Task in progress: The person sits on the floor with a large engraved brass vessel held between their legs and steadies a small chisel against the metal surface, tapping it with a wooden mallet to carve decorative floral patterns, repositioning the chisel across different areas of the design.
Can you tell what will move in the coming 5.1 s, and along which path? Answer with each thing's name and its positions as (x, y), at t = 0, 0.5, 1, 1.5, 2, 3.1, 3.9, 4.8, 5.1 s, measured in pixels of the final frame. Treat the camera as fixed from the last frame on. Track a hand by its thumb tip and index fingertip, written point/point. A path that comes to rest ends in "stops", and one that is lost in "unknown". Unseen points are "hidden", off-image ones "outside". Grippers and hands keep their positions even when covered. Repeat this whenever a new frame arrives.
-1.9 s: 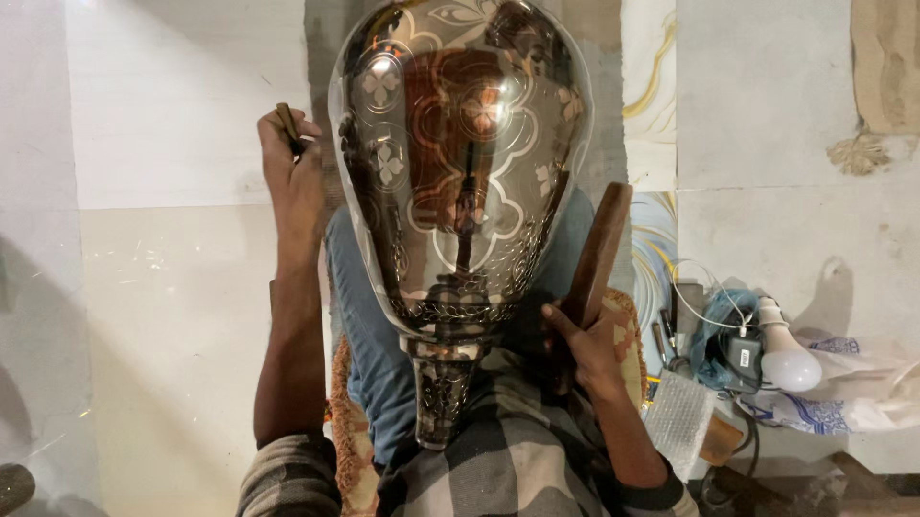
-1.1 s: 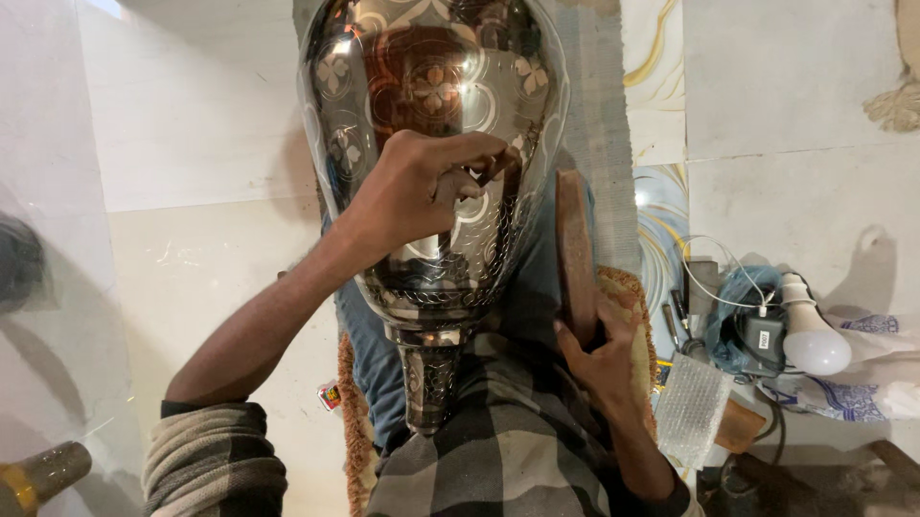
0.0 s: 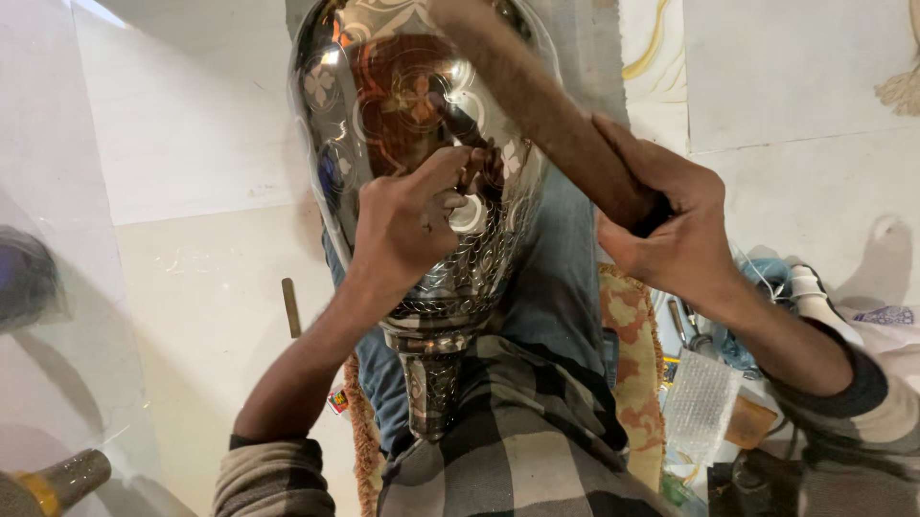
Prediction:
wooden mallet stick: (563, 129) (551, 162) (527, 166) (460, 128) (540, 156) (570, 178) (539, 155) (541, 154) (474, 114)
small metal chisel: (466, 175) (419, 218) (405, 239) (432, 194) (448, 191) (470, 174) (430, 204) (445, 184) (451, 176)
left hand: (438, 208)/(468, 145) (416, 222)/(413, 190) (416, 218)/(395, 201) (422, 209)/(433, 181) (434, 206)/(453, 176) (449, 205)/(489, 156) (420, 211)/(411, 185) (424, 206)/(424, 182) (435, 196)/(453, 173)
right hand: (613, 218)/(585, 130) (597, 182)/(488, 128) (552, 191)/(444, 157) (572, 171)/(474, 114) (597, 191)/(518, 119) (623, 242)/(619, 163) (591, 170)/(476, 127) (554, 184)/(444, 140) (592, 166)/(500, 104)

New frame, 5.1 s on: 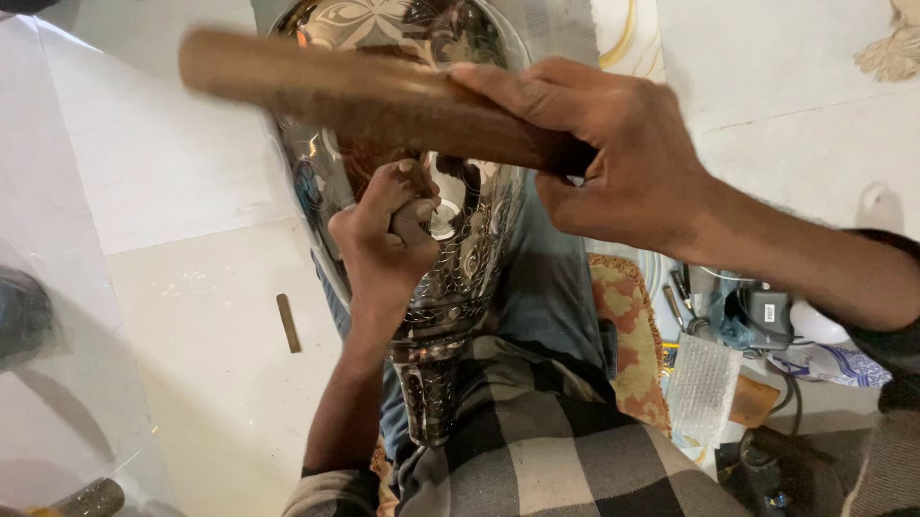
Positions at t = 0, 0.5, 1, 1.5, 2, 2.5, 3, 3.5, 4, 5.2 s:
wooden mallet stick: (431, 115) (511, 145) (561, 166) (561, 233) (617, 213) (517, 126) (453, 121) (511, 124) (535, 123) (543, 154)
small metal chisel: (418, 178) (433, 185) (450, 180) (443, 166) (464, 171) (417, 173) (406, 187) (431, 167) (444, 167) (445, 188)
left hand: (404, 199)/(419, 174) (426, 220)/(440, 173) (430, 214)/(443, 178) (416, 199)/(454, 141) (422, 191)/(476, 153) (399, 205)/(406, 145) (405, 195)/(396, 170) (409, 194)/(430, 161) (417, 195)/(442, 164) (426, 206)/(440, 160)
right hand: (558, 159)/(455, 104) (584, 180)/(507, 104) (612, 221)/(591, 136) (547, 286)/(569, 224) (591, 281)/(617, 216) (586, 165)/(493, 93) (556, 167)/(466, 86) (577, 152)/(513, 58) (608, 174)/(548, 86) (598, 179)/(523, 115)

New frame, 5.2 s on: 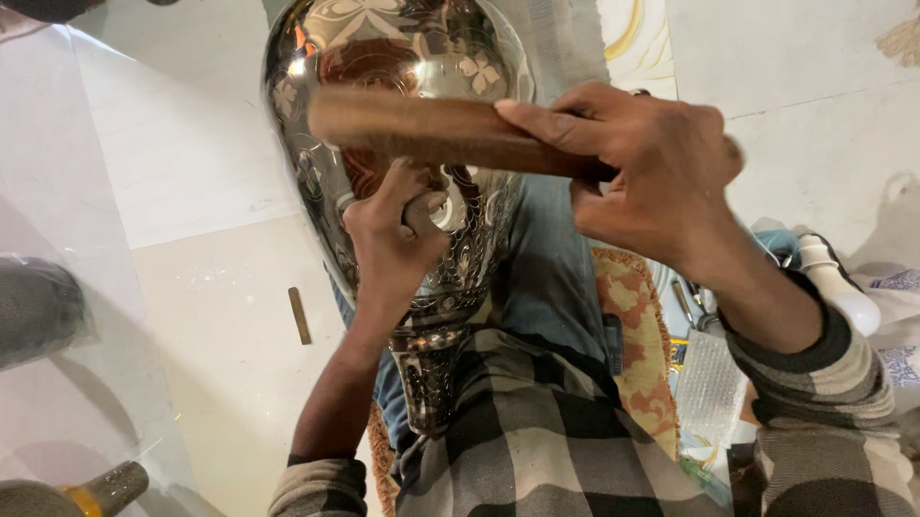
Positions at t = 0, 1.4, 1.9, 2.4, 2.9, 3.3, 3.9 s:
wooden mallet stick: (520, 141) (583, 221) (603, 237) (587, 191) (560, 177) (544, 149) (527, 122)
small metal chisel: (433, 178) (488, 181) (491, 188) (477, 174) (450, 179) (423, 170) (435, 156)
left hand: (415, 197)/(426, 150) (433, 188)/(498, 159) (448, 188)/(507, 169) (434, 207)/(486, 158) (407, 196)/(447, 151) (403, 190)/(411, 149) (417, 186)/(430, 145)
right hand: (579, 166)/(497, 102) (583, 280)/(598, 207) (570, 285)/(605, 230) (599, 253)/(600, 171) (608, 230)/(583, 150) (583, 215)/(570, 128) (594, 160)/(557, 65)

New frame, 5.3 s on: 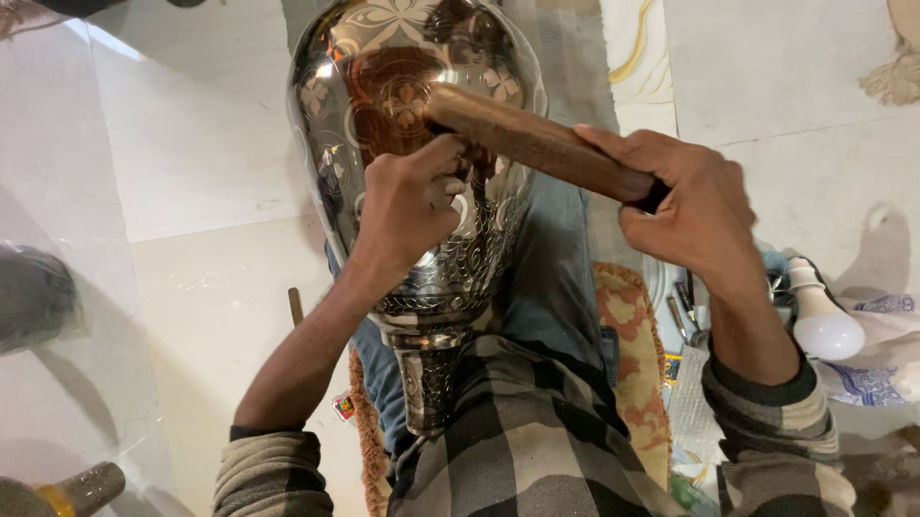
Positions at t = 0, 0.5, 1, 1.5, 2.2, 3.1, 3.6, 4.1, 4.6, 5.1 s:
wooden mallet stick: (578, 158) (566, 269) (576, 226) (584, 246) (589, 310) (531, 170) (536, 170) (522, 266) (537, 279) (563, 206)
small metal chisel: (459, 161) (450, 147) (468, 157) (489, 181) (494, 215) (438, 130) (434, 113) (448, 187) (453, 201) (442, 148)
left hand: (443, 188)/(470, 134) (426, 175)/(455, 129) (423, 175)/(476, 134) (450, 183)/(509, 165) (458, 185)/(510, 217) (384, 157)/(437, 115) (401, 116)/(450, 92) (414, 163)/(461, 180) (417, 169)/(458, 194) (410, 143)/(453, 137)
right hand: (628, 202)/(603, 132) (545, 313)/(565, 273) (563, 274)/(587, 207) (572, 290)/(595, 232) (541, 323)/(567, 303) (545, 224)/(549, 152) (553, 214)/(570, 140) (498, 305)/(530, 264) (505, 295)/(528, 275) (517, 248)/(535, 219)

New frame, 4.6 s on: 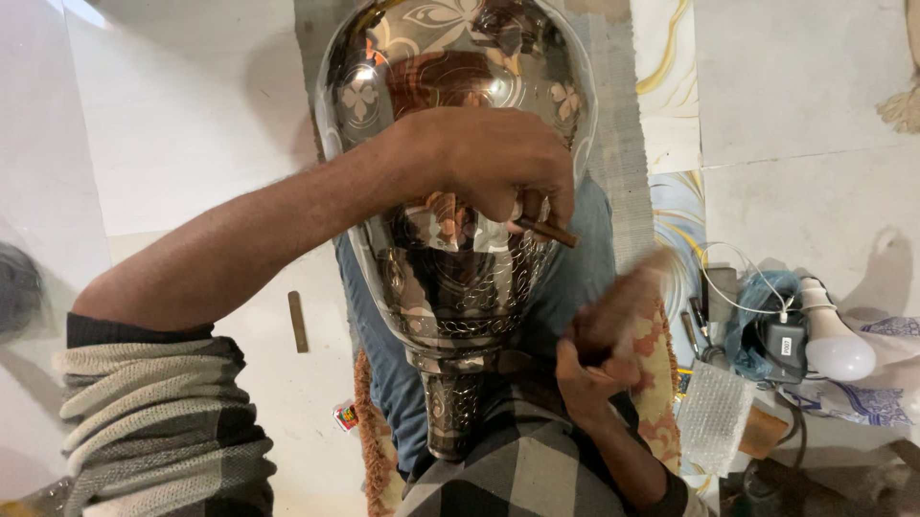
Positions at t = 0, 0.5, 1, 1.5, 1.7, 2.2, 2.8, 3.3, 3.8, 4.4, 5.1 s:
wooden mallet stick: (611, 313) (667, 243) (666, 40) (647, 177) (639, 219) (701, 252) (703, 179) outside (634, 48) (636, 227) (702, 157)
small metal chisel: (545, 231) (541, 172) (489, 61) (558, 96) (570, 109) (570, 125) (564, 100) (473, 51) (511, 59) (561, 108) (555, 90)
left hand: (504, 193)/(549, 224) (500, 163)/(557, 161) (461, 104)/(492, 25) (507, 92)/(575, 73) (524, 97)/(577, 104) (534, 124)/(573, 137) (500, 104)/(579, 86) (465, 85)/(467, 19) (473, 95)/(519, 37) (512, 98)/(583, 96) (492, 89)/(570, 68)
right hand: (572, 329)/(600, 308) (607, 285)/(629, 253) (715, 100)/outside (647, 226)/(671, 155) (600, 279)/(639, 221) (615, 268)/(657, 251) (631, 242)/(662, 188) (713, 53)/outside (674, 136)/(678, 18) (595, 278)/(636, 225) (649, 218)/(679, 156)

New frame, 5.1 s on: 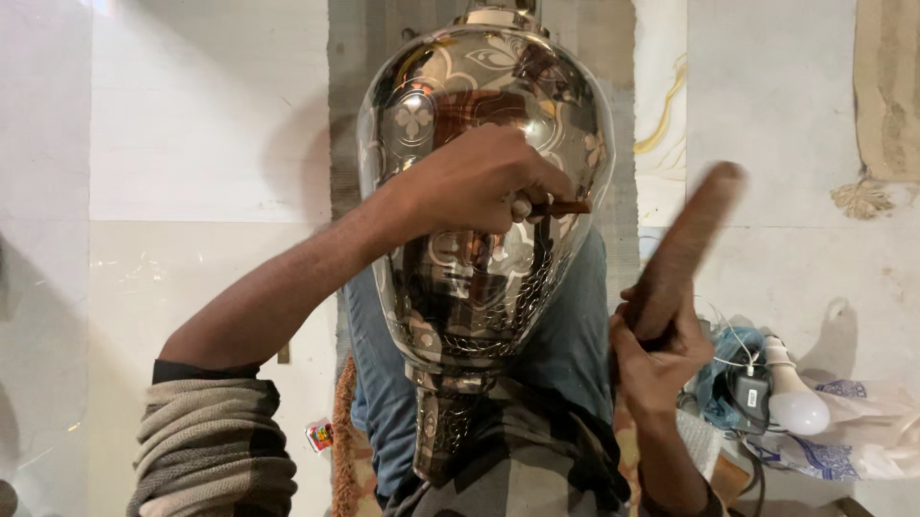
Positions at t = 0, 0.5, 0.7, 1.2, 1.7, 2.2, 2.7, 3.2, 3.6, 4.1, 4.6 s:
wooden mallet stick: (668, 273) (670, 166) (640, 122) (601, 112) (623, 154) (646, 264) (662, 260) (630, 227) (630, 163) (593, 115) (601, 121)
small metal chisel: (559, 208) (523, 172) (499, 167) (466, 185) (491, 166) (543, 184) (545, 190) (529, 179) (508, 160) (464, 172) (491, 162)
left hand: (509, 198)/(573, 195) (491, 203)/(530, 154) (486, 207)/(498, 146) (476, 222)/(453, 175) (474, 186)/(490, 155) (505, 187)/(558, 169) (510, 193)/(558, 180) (497, 191)/(541, 170) (472, 191)/(501, 141) (463, 204)/(455, 165) (466, 184)/(492, 145)
right hand: (624, 314)/(651, 269) (678, 239)/(669, 155) (670, 207)/(629, 106) (643, 158)/(519, 63) (668, 205)/(612, 105) (631, 318)/(656, 250) (627, 301)/(657, 248) (640, 283)/(654, 206) (658, 219)/(638, 125) (611, 155)/(499, 52) (657, 196)/(611, 90)

